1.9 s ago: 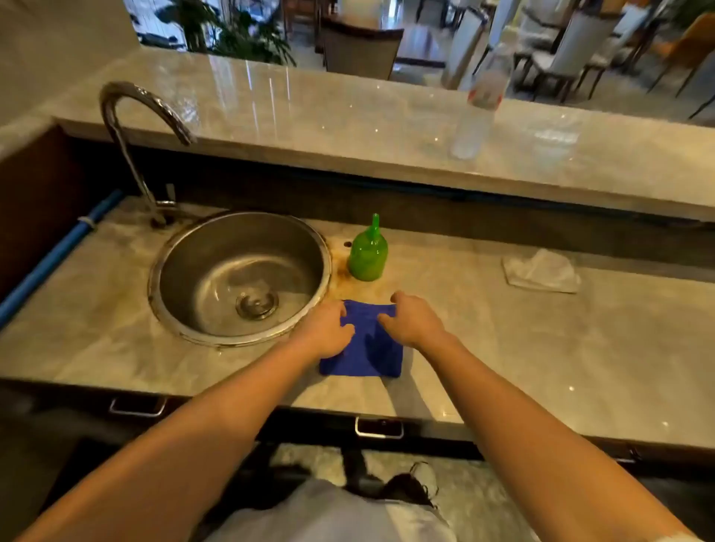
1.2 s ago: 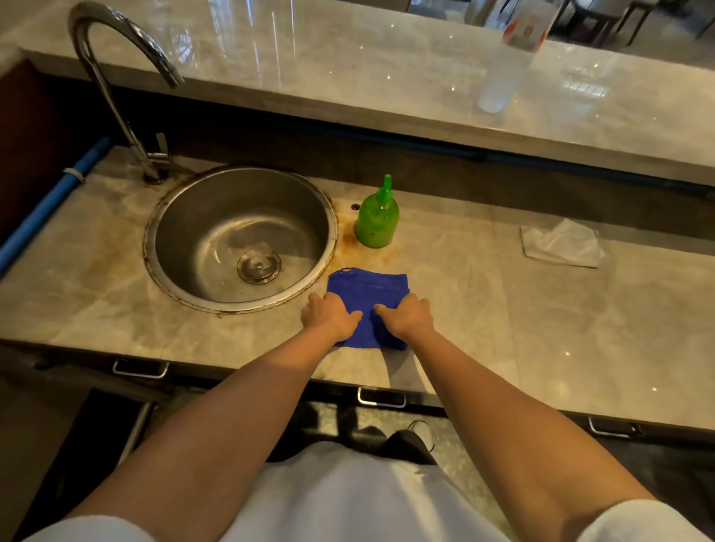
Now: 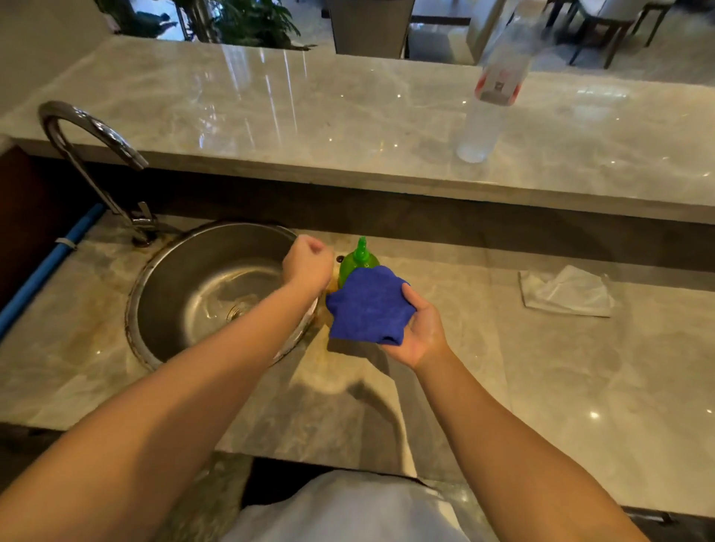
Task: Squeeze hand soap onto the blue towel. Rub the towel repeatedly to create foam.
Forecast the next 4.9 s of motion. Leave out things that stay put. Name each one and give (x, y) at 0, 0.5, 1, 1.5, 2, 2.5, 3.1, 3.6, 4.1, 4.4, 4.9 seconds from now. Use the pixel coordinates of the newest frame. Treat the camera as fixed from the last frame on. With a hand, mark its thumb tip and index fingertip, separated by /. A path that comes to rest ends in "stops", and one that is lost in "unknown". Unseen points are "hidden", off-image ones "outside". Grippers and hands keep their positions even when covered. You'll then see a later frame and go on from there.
blue towel: (370, 306) (367, 300) (363, 296) (363, 295) (369, 290) (350, 289) (298, 211) (222, 203) (96, 161) (26, 165) (53, 165)
left hand: (325, 249)/(323, 247) (358, 228)/(355, 231) (358, 234)/(360, 239) (359, 235)/(355, 237) (327, 242)/(339, 255) (316, 244)/(334, 258) (269, 190)/(297, 208) (184, 138)/(187, 157) (28, 74)/(52, 119) outside (8, 66)/(4, 120)
right hand: (394, 286)/(371, 284) (392, 276)/(367, 277) (382, 276)/(361, 276) (384, 276)/(360, 277) (394, 270)/(369, 267) (372, 261)/(352, 262) (282, 187)/(288, 226) (191, 125)/(216, 176) (77, 84)/(82, 123) (4, 91)/(19, 141) (59, 105)/(45, 134)

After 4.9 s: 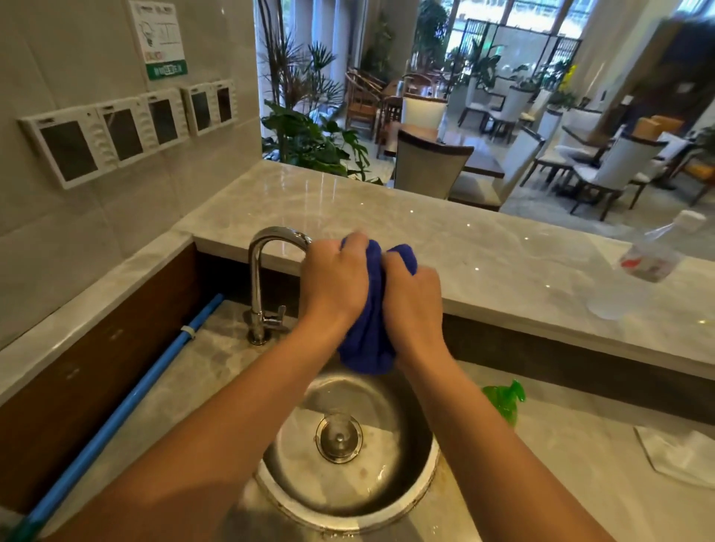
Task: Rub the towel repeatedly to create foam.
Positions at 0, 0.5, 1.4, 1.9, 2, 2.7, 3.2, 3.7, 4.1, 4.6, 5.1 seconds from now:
blue towel: (372, 311) (376, 314) (376, 301) (374, 316) (403, 316) (384, 297) (393, 299) (395, 276) (387, 267) (415, 256) (417, 279)
left hand: (361, 230)/(362, 275) (361, 242)/(367, 286) (364, 233)/(363, 246) (346, 230)/(364, 272) (382, 249)/(397, 307) (370, 206)/(384, 259) (379, 219)/(394, 260) (388, 183)/(397, 227) (377, 184)/(391, 212) (410, 157)/(422, 201) (400, 190)/(412, 230)
right hand: (381, 260)/(381, 287) (379, 261)/(375, 287) (393, 258)/(401, 265) (396, 247)/(376, 278) (420, 241)/(399, 269) (393, 239)/(375, 258) (401, 237)/(385, 257) (405, 229)/(389, 247) (399, 221)/(386, 244) (428, 191)/(406, 215) (427, 209)/(414, 228)

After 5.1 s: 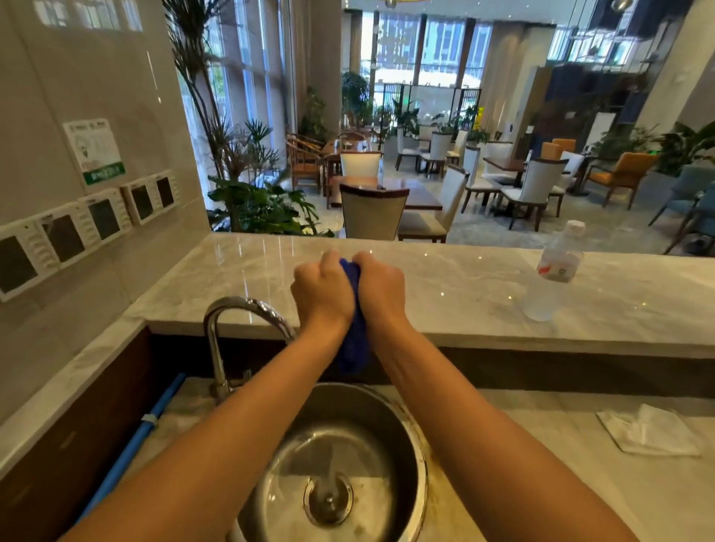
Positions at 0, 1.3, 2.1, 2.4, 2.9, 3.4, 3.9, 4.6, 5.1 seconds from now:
blue towel: (356, 322) (376, 366) (340, 340) (344, 340) (358, 335) (344, 335) (365, 350) (333, 351) (343, 331)
left hand: (327, 248)/(342, 280) (355, 295)/(370, 338) (322, 264)/(338, 292) (327, 258)/(340, 285) (340, 260)/(351, 299) (323, 269)/(337, 301) (346, 275)/(358, 314) (315, 298)/(329, 317) (297, 259)/(297, 284)
right hand: (355, 260)/(345, 278) (374, 294)/(361, 315) (351, 286)/(336, 309) (358, 285)/(345, 317) (362, 277)/(348, 295) (352, 272)/(343, 298) (366, 282)/(353, 307) (335, 274)/(326, 319) (377, 271)/(366, 286)

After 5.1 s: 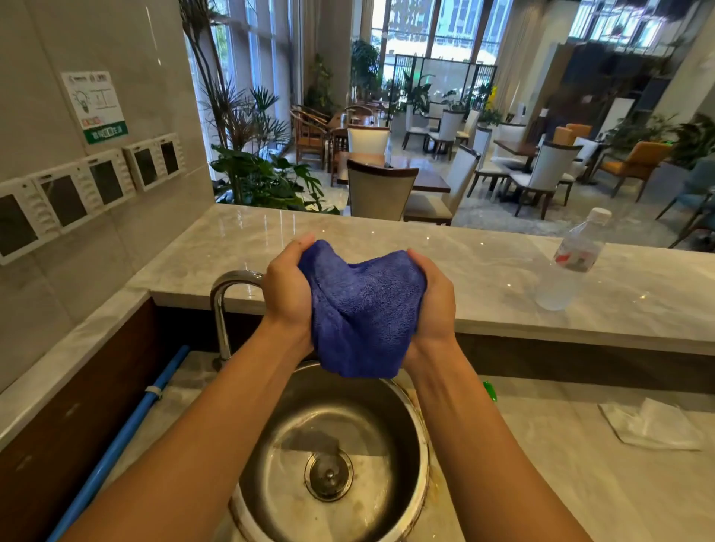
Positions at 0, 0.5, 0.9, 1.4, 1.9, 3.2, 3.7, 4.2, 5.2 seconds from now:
blue towel: (362, 312) (347, 321) (381, 331) (342, 334) (372, 336) (367, 309) (383, 317) (367, 312) (379, 311)
left hand: (315, 234)/(316, 261) (333, 235)/(348, 280) (365, 276)/(378, 326) (330, 249)/(342, 283) (356, 270)/(368, 309) (349, 227)/(364, 253) (360, 245)/(377, 268) (357, 232)/(371, 254) (369, 223)/(382, 254)
right hand: (400, 250)/(387, 267) (360, 258)/(344, 290) (382, 259)/(363, 276) (356, 281)/(339, 307) (372, 266)/(357, 282) (376, 247)/(362, 270) (383, 235)/(375, 265) (378, 244)/(367, 277) (394, 256)/(376, 287)

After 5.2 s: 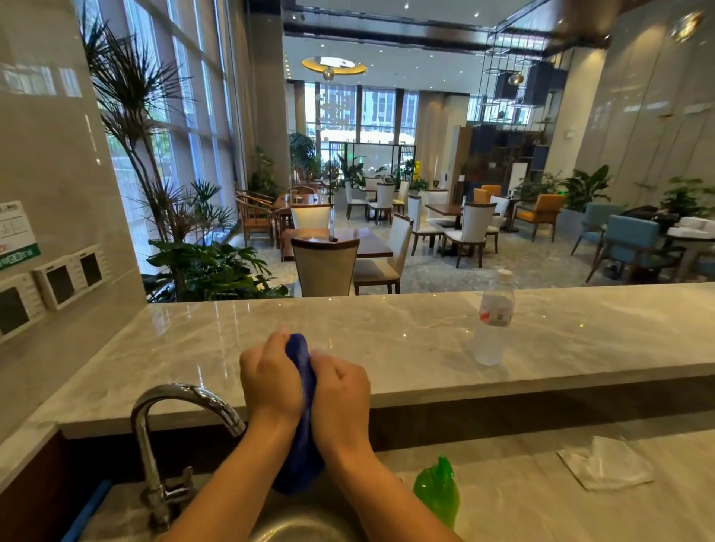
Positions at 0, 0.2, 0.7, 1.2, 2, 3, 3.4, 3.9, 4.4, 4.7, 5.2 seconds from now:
blue towel: (303, 416) (338, 427) (313, 408) (407, 398) (458, 401) (395, 425) (427, 432) (431, 419) (409, 416) (402, 413) (429, 398)
left hand: (286, 326)/(297, 359) (319, 335)/(337, 383) (287, 324)/(300, 354) (372, 331)/(396, 360) (459, 347)/(454, 360) (353, 358)/(381, 385) (383, 364)/(414, 404) (396, 355)/(428, 395) (363, 340)/(396, 376) (360, 330)/(389, 368) (393, 343)/(425, 376)
right hand: (315, 354)/(299, 390) (331, 345)/(316, 372) (319, 350)/(306, 381) (392, 314)/(387, 333) (409, 355)/(420, 376) (390, 368)/(388, 402) (403, 360)/(405, 390) (407, 343)/(394, 351) (397, 348)/(402, 378) (398, 347)/(387, 380) (409, 324)/(412, 342)

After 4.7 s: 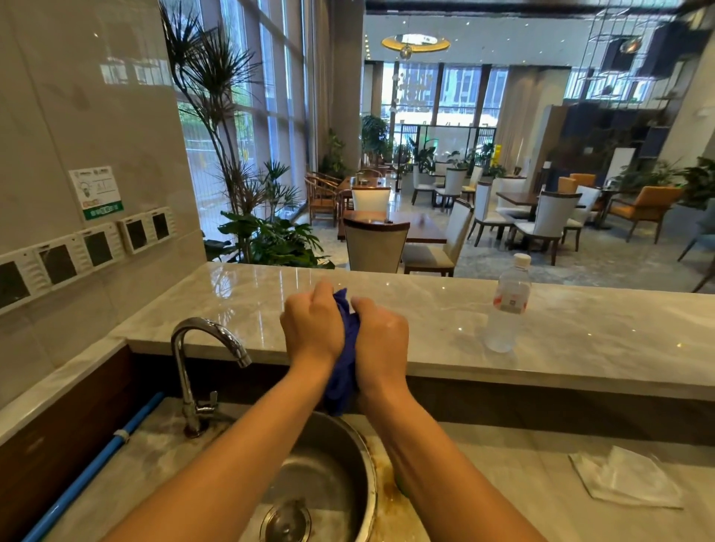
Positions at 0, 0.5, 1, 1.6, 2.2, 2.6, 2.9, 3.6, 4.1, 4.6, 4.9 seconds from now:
blue towel: (345, 354) (373, 346) (350, 352) (366, 354) (391, 349) (364, 349) (365, 348) (331, 340) (365, 342) (320, 348) (309, 351)
left hand: (321, 280)/(332, 311) (349, 295)/(364, 323) (329, 288)/(341, 314) (348, 286)/(361, 313) (370, 289)/(382, 323) (343, 283)/(355, 306) (345, 282)/(359, 306) (314, 273)/(319, 300) (344, 287)/(355, 323) (295, 285)/(311, 305) (288, 292)/(301, 310)
right hand: (355, 300)/(339, 326) (372, 283)/(364, 295) (357, 303)/(343, 331) (373, 297)/(363, 325) (388, 281)/(379, 298) (367, 294)/(358, 319) (367, 285)/(354, 312) (338, 286)/(322, 312) (359, 278)/(356, 280) (327, 294)/(319, 321) (319, 296)/(309, 326)

